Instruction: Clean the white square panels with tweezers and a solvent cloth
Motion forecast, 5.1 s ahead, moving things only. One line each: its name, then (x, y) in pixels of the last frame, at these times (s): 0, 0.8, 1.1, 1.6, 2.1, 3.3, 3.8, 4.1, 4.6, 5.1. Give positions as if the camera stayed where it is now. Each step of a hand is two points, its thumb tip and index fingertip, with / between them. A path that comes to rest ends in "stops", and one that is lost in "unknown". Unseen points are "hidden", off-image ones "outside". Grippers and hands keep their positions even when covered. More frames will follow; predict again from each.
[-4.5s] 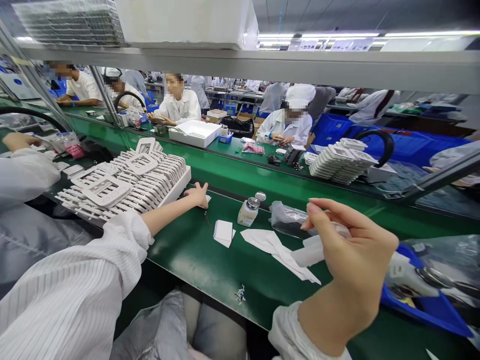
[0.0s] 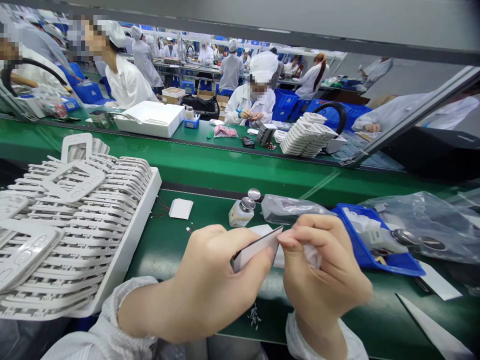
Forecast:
white square panel with red wire: (253, 249) (255, 225) (261, 223) (262, 252) (266, 254) (267, 246) (279, 249) (272, 237) (278, 242) (274, 234)
white cleaning cloth: (311, 255) (278, 251) (293, 249) (329, 278) (318, 281) (294, 275) (290, 264) (292, 262) stops
left hand: (263, 245)/(264, 258) (247, 233)/(241, 250) (251, 242)/(250, 251) (263, 253)/(273, 257) (258, 254)/(266, 262) (250, 242)/(264, 253) (257, 246)/(276, 249) (260, 238)/(275, 236) (256, 239)/(278, 241) (257, 231)/(277, 236)
right hand: (283, 230)/(280, 237) (261, 226)/(259, 235) (270, 225)/(266, 232) (312, 252)/(322, 247) (293, 257)/(288, 256) (287, 251)/(292, 240) (298, 247)/(300, 237) (289, 239)/(290, 229) (299, 239)/(300, 231) (290, 237)/(294, 223)

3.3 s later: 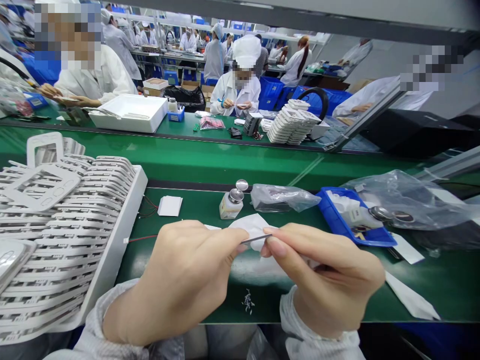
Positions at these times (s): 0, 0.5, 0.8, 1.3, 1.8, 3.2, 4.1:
white square panel with red wire: (247, 241) (260, 242) (253, 230) (259, 235) (255, 227) (248, 203) (250, 205)
white cleaning cloth: (274, 268) (271, 256) (272, 254) (272, 253) (274, 253) (280, 245) (281, 247)
left hand: (232, 238)/(246, 247) (239, 241)/(258, 242) (242, 232)/(256, 229) (239, 234)/(260, 234) (239, 226)/(258, 229) (239, 210)/(253, 207) (243, 209)/(251, 206)
right hand: (269, 243)/(269, 234) (279, 238)/(278, 229) (271, 231)/(269, 222) (280, 230)/(279, 222) (271, 229)/(271, 216) (267, 206)/(266, 217) (267, 208)/(271, 232)

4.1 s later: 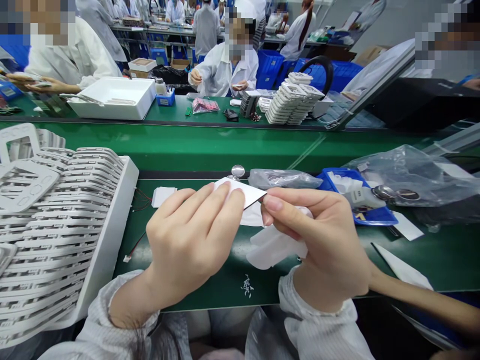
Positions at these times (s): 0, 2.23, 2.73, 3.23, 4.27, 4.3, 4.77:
white square panel with red wire: (240, 195) (216, 278) (213, 289) (222, 309) (239, 262) (239, 262) (242, 253)
white cleaning cloth: (276, 243) hidden hidden hidden (264, 290) (264, 290) (259, 289)
left hand: (233, 200)/(242, 196) (212, 272)/(228, 263) (210, 279)/(217, 267) (235, 279)/(235, 282) (233, 265)/(235, 285) (233, 265)/(234, 287) (233, 253)/(246, 267)

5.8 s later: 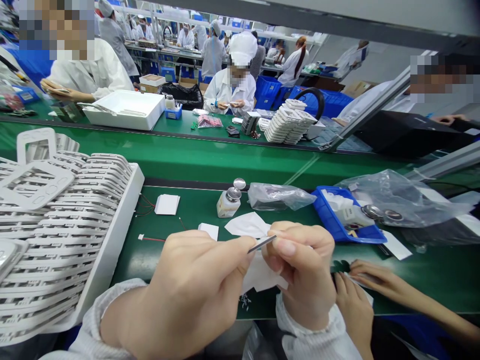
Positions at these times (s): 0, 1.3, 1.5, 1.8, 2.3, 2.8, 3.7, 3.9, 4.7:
white square panel with red wire: (257, 246) (244, 215) (243, 211) (241, 208) (240, 208) (239, 211) (252, 225) (246, 218) (243, 212)
white cleaning cloth: (266, 272) (276, 260) (278, 258) (279, 257) (277, 253) (275, 253) (272, 251) (279, 251) (280, 254)
left hand: (236, 247)/(248, 272) (226, 216)/(246, 217) (227, 216)/(246, 216) (232, 218)/(246, 213) (235, 219)/(242, 213) (238, 222)/(246, 213) (245, 225)/(254, 225) (229, 216)/(247, 219) (236, 218)/(248, 216)
right hand: (272, 236)/(277, 273) (260, 217)/(261, 240) (261, 215)/(262, 239) (262, 211)/(264, 235) (260, 209)/(263, 232) (261, 210)/(273, 238) (268, 221)/(285, 250) (260, 218)/(268, 242) (260, 217)/(268, 243)

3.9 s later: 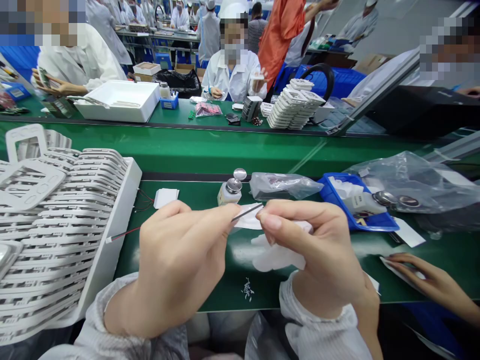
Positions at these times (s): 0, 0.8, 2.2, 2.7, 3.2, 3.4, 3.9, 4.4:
white square panel with red wire: (241, 214) (238, 208) (250, 220) (232, 235) (233, 217) (235, 214) (232, 217) (234, 229)
white cleaning cloth: (279, 252) (280, 255) (269, 255) (275, 256) (275, 235) (283, 231) (285, 235) (282, 240)
left hand: (223, 212)/(242, 216) (230, 214)/(244, 213) (224, 221)/(246, 226) (234, 236)/(245, 242) (221, 222)/(231, 224) (220, 221)/(231, 220) (217, 224)/(225, 225) (220, 228)/(228, 232)
right hand: (257, 214)/(266, 241) (257, 212)/(267, 242) (266, 221)/(292, 256) (272, 223)/(275, 235) (247, 211)/(243, 215) (248, 214)/(249, 225) (250, 217)/(251, 214) (247, 222)/(252, 239)

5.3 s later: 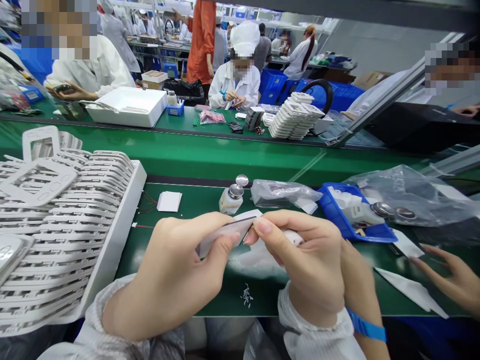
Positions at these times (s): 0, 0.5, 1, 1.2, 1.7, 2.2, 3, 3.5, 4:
white square panel with red wire: (227, 236) (227, 246) (229, 252) (229, 256) (239, 240) (240, 236) (226, 260) (223, 263) (224, 265)
white cleaning cloth: (277, 250) (273, 260) (275, 269) (278, 272) (300, 256) (305, 257) (305, 277) (320, 292) (348, 316)
left hand: (228, 231)/(245, 235) (230, 244)/(240, 249) (232, 243)/(239, 251) (234, 245)/(244, 255) (232, 236)/(249, 243) (235, 239)/(249, 241) (236, 248)/(240, 252) (237, 248)/(234, 251) (242, 250)/(234, 250)
right hand: (255, 220)/(252, 240) (259, 228)/(259, 255) (265, 232)/(268, 259) (268, 233)/(271, 259) (268, 240)/(268, 257) (270, 240)/(267, 256) (285, 258)/(291, 287) (303, 277)/(309, 309) (324, 312)/(329, 348)

